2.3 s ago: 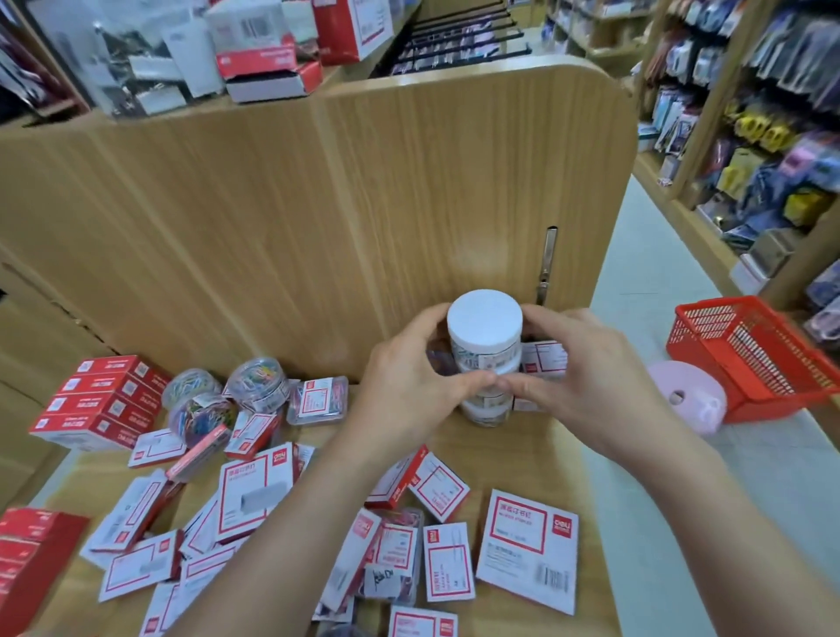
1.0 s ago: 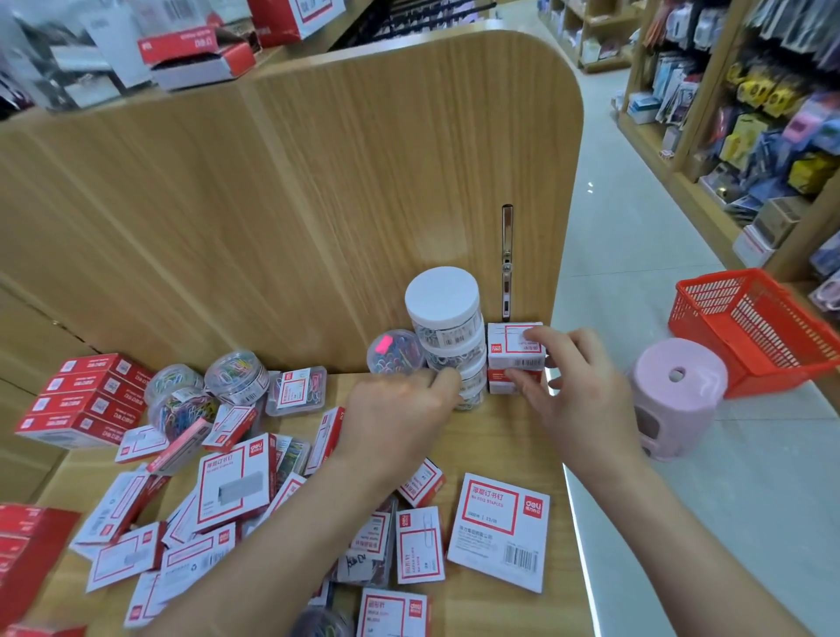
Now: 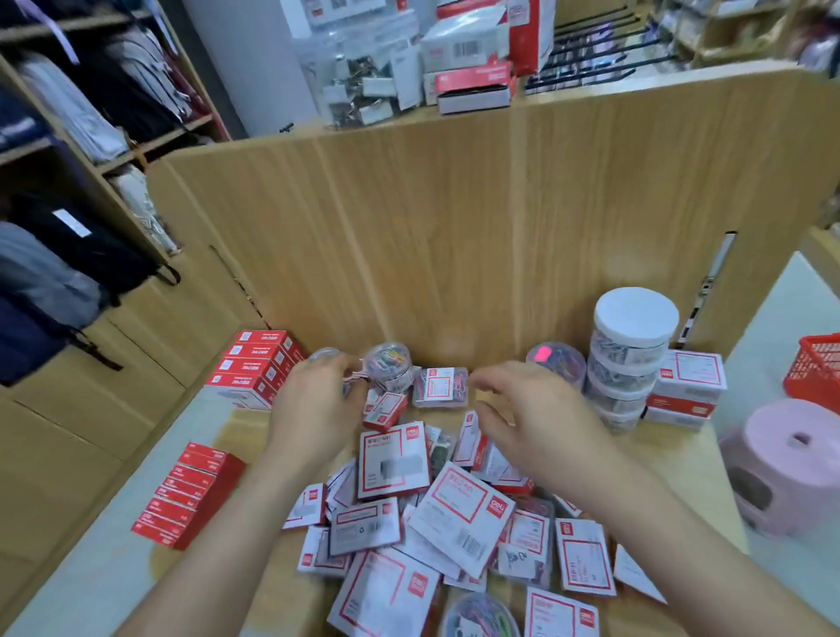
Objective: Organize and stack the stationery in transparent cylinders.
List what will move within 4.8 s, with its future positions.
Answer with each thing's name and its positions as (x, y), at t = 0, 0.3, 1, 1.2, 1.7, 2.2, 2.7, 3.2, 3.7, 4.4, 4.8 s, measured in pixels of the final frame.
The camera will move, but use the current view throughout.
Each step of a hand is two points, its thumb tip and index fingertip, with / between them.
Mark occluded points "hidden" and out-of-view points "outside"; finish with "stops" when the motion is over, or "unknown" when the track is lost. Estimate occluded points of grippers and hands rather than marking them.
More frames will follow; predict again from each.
clear round tub of multicolored paper clips: (388, 366) (388, 361) (462, 346) (522, 343) (552, 350) stops
clear rectangular case of colored clips: (440, 386) (432, 386) (513, 406) (566, 421) (596, 440) (640, 458) (620, 463) stops
small white box with red border: (567, 506) (567, 506) (567, 506) (567, 506) (567, 506) (567, 506) (561, 487) (568, 468) (637, 469) (694, 363) (692, 357)
left hand: (361, 375)/(362, 366) (410, 368)/(369, 351) (483, 363)/(461, 329) (550, 366)/(519, 317) (561, 385)/(537, 334) (578, 477)/(570, 455) (568, 505)/(590, 460) (581, 493)/(579, 443) (648, 495)/(636, 427) (625, 378)/(641, 314) (622, 376)/(636, 309)
right hand: (478, 401)/(462, 383) (439, 402)/(437, 365) (504, 443)/(506, 379) (569, 466)/(560, 393) (593, 477)/(616, 445) (633, 478)/(656, 446) (622, 483)/(630, 431) (585, 490)/(595, 452) (636, 503)/(645, 432) (697, 379)/(729, 331) (693, 380)/(720, 335)

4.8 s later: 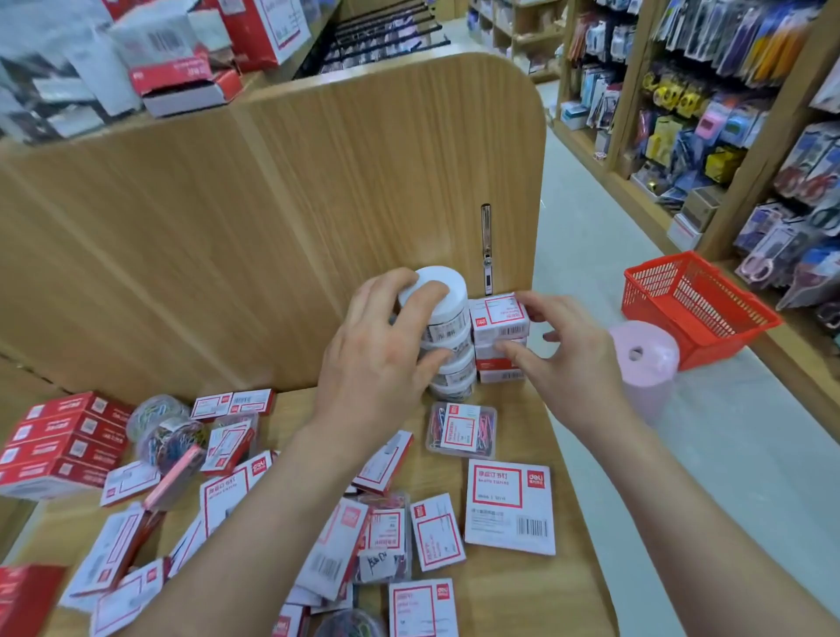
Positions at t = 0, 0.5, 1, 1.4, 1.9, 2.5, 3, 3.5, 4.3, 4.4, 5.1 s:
small white box with red border: (437, 532) (437, 532) (435, 461) (532, 327) (504, 302) (508, 303) (506, 299) (494, 305) stops
small red-sided paper clip box: (423, 609) (423, 609) (423, 609) (423, 609) (423, 609) (423, 609) (423, 609) (424, 613) (445, 486) (433, 488) (400, 467)
thin red and white staple box: (324, 446) (324, 446) (324, 446) (324, 446) (324, 446) (324, 446) (324, 446) (324, 446) (324, 446) (324, 446) (311, 419)
left hand: (438, 354)/(432, 290) (482, 558)/(458, 473) (469, 472)/(454, 418) (461, 370)/(440, 316) (477, 332)/(477, 305) (460, 342)/(478, 297) (483, 335)/(492, 303) (385, 550)/(398, 517) (329, 433)/(341, 439) (316, 423)/(327, 416) (336, 447)/(339, 369)
right hand: (504, 340)/(515, 296) (495, 412)/(487, 390) (453, 534)/(439, 441) (517, 351)/(547, 300) (493, 328)/(518, 285) (499, 368)/(514, 319) (510, 365)/(529, 328) outside/(410, 576) (452, 465)/(428, 476) (427, 496)/(431, 460) (379, 466)/(371, 461)

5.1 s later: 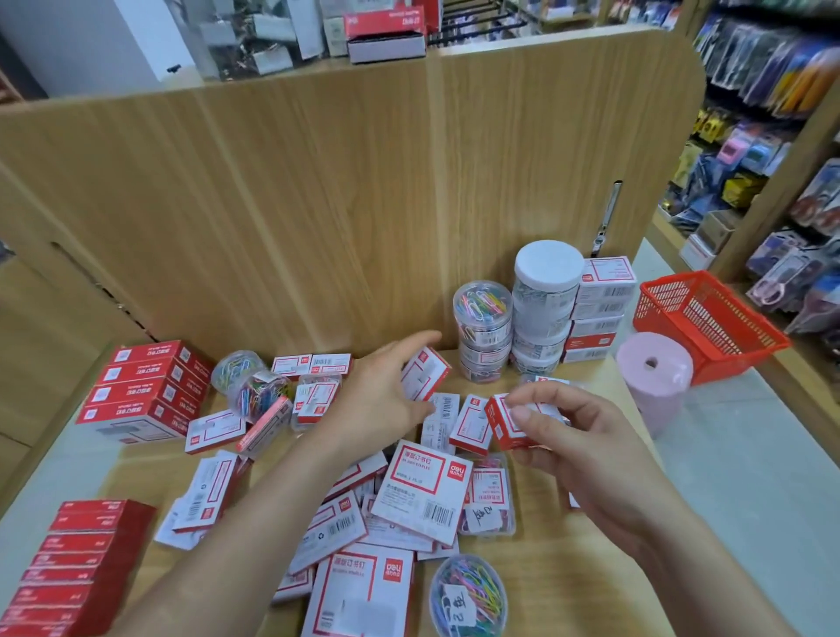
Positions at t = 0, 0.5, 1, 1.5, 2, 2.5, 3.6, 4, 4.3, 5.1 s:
small red-sided paper clip box: (522, 420) (487, 399) (366, 443) (247, 456) (188, 514) (205, 482) (435, 378) (640, 240) (621, 255) (616, 257)
thin red and white staple box: (423, 374) (432, 379) (317, 409) (87, 490) (85, 464) (116, 494) (103, 496) stops
left hand: (436, 405)/(444, 331) (430, 409)/(466, 335) (281, 406)/(301, 388) (55, 498)/(60, 478) (58, 471)/(68, 455) (140, 475)/(140, 475) (446, 428)/(434, 353) (571, 301)/(550, 237) (574, 310)/(540, 247) (576, 319)/(538, 256)
right hand: (512, 414)/(505, 410) (459, 377)/(457, 385) (350, 400)/(343, 423) (227, 458)/(205, 438) (172, 520)/(147, 509) (198, 484)/(167, 472) (438, 419)/(427, 352) (643, 272)/(645, 213) (621, 276)/(635, 231) (609, 291)/(633, 226)

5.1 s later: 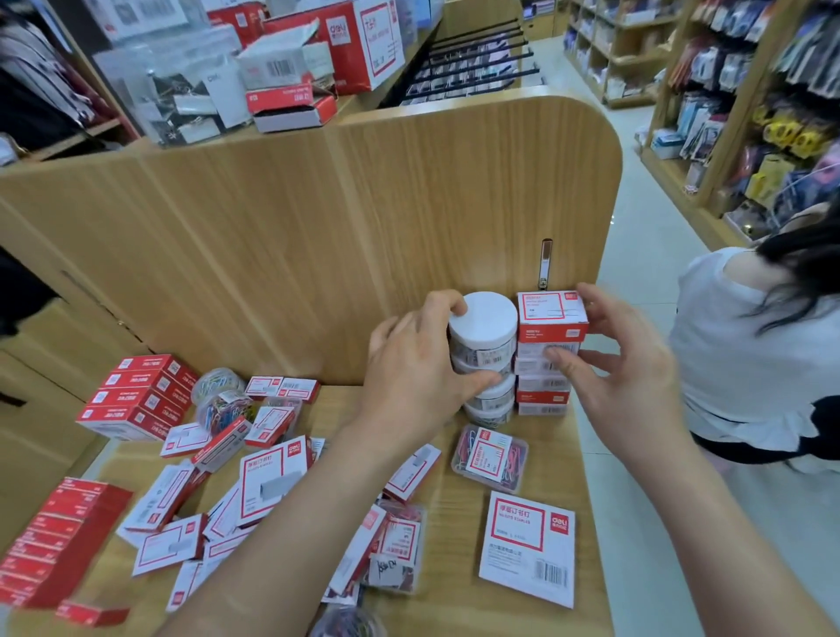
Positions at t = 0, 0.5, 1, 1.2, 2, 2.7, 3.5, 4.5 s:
clear rectangular case of colored clips: (490, 457) (490, 457) (484, 455) (483, 457) (438, 478) (345, 456) (329, 403) (351, 399)
thin red and white staple box: (412, 472) (412, 472) (412, 472) (421, 465) (324, 430) (260, 509) (253, 518) (253, 518)
clear rectangular case with red and white label: (274, 419) (274, 419) (274, 419) (274, 419) (274, 419) (274, 419) hidden (348, 416)
left hand: (504, 379)/(464, 310) (445, 395)/(420, 331) (407, 412)/(386, 404) (437, 473)/(412, 444) (346, 443)/(325, 400) (274, 488)/(271, 473) (302, 403)/(291, 388) (353, 421)/(350, 375)
right hand: (550, 350)/(576, 284) (554, 377)/(603, 323) (467, 479)/(490, 429) (472, 484)/(485, 434) (419, 475)/(428, 448) (308, 496)/(337, 437) (347, 415)/(338, 381) (376, 459)/(381, 456)

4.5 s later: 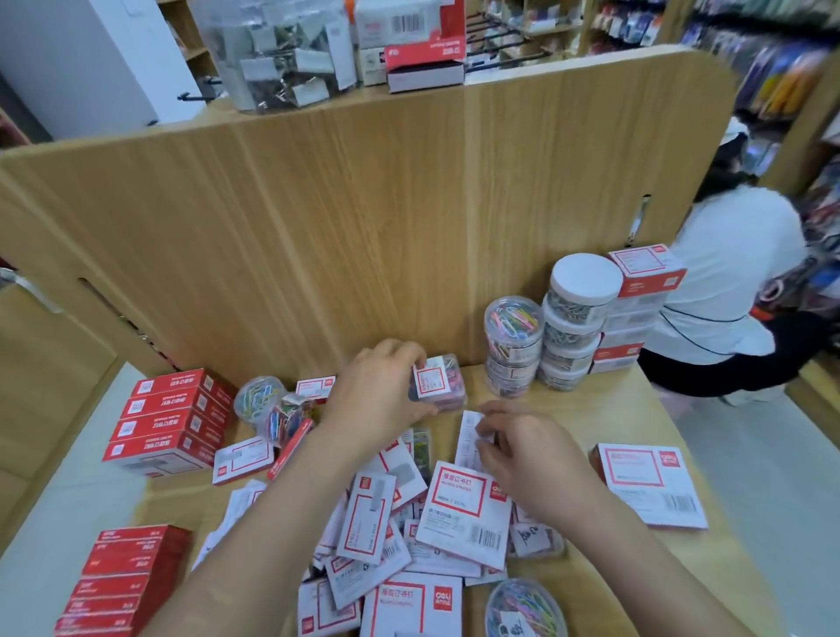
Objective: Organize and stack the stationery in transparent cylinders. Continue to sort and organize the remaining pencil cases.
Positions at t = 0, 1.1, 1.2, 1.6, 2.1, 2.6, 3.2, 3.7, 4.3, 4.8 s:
clear rectangular case of colored clips: (437, 381) (465, 363) (464, 364) (455, 362) stops
clear rectangular case with red and white label: (440, 398) (469, 383) (469, 383) (456, 386) stops
clear round clip tub with pink sticker: (285, 419) (285, 419) (285, 419) (289, 408) (336, 412) (392, 387) (480, 318) (512, 301) (525, 317) (525, 317)
clear round clip tub with yellow-green sticker: (260, 399) (260, 399) (260, 399) (260, 399) (260, 399) (267, 396) (283, 369) (436, 301) (515, 273) (520, 272)
left hand: (442, 403)/(427, 358) (464, 386)/(446, 352) (466, 387)/(446, 350) (310, 398)/(268, 398) (338, 431)/(315, 401) (286, 397)/(253, 388) (304, 378)/(274, 351) (461, 332)/(446, 272) (534, 321)/(499, 256) (535, 330)/(500, 247)
right hand: (479, 435)/(477, 433) (508, 426)/(509, 381) (508, 427)/(506, 381) (456, 419)/(441, 399) (365, 399)/(366, 376) (370, 421)/(369, 376) (454, 355)/(482, 288) (493, 325)/(526, 285) (543, 323)/(557, 266) (630, 297)/(643, 259)

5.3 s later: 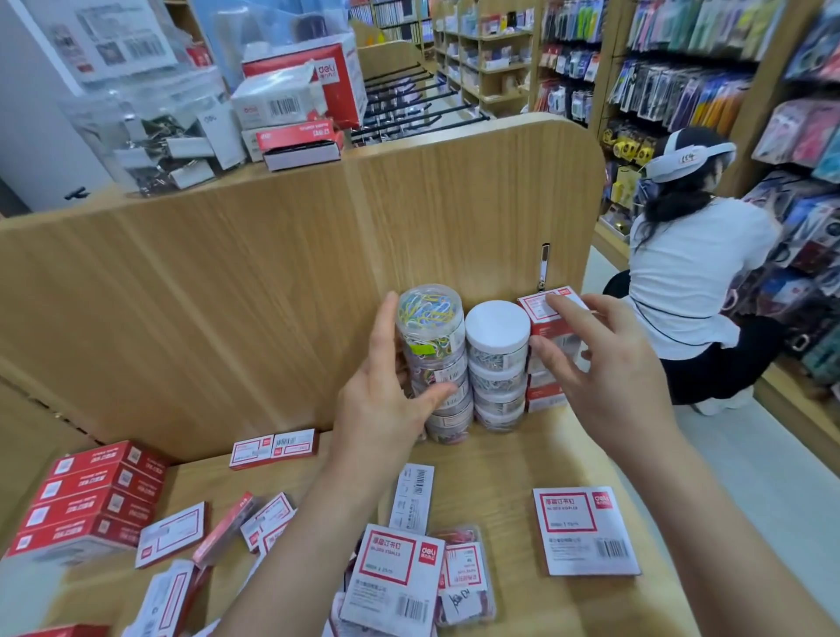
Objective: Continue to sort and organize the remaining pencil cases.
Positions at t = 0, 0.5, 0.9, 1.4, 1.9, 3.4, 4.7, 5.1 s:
clear round clip tub with handwritten label: outside outside outside outside outside (422, 288) stops
large flat white staple box: (585, 531) (585, 531) (585, 531) (585, 531) (585, 531) (585, 531) (575, 505) (547, 501)
large flat white staple box: (394, 579) (394, 579) (394, 579) (394, 579) (394, 579) (394, 579) outside outside
left hand: (456, 392)/(400, 293) (514, 385)/(511, 338) (504, 379)/(506, 338) outside outside/(497, 596) (452, 345)/(377, 273) outside/(563, 583) (478, 620)/(469, 508)
right hand: (536, 337)/(548, 298) (524, 342)/(550, 298) (579, 534)/(560, 401) (535, 590)/(496, 501) (529, 595)/(483, 490) (475, 338)/(472, 261) (555, 509)/(540, 473) (529, 515)/(511, 463)

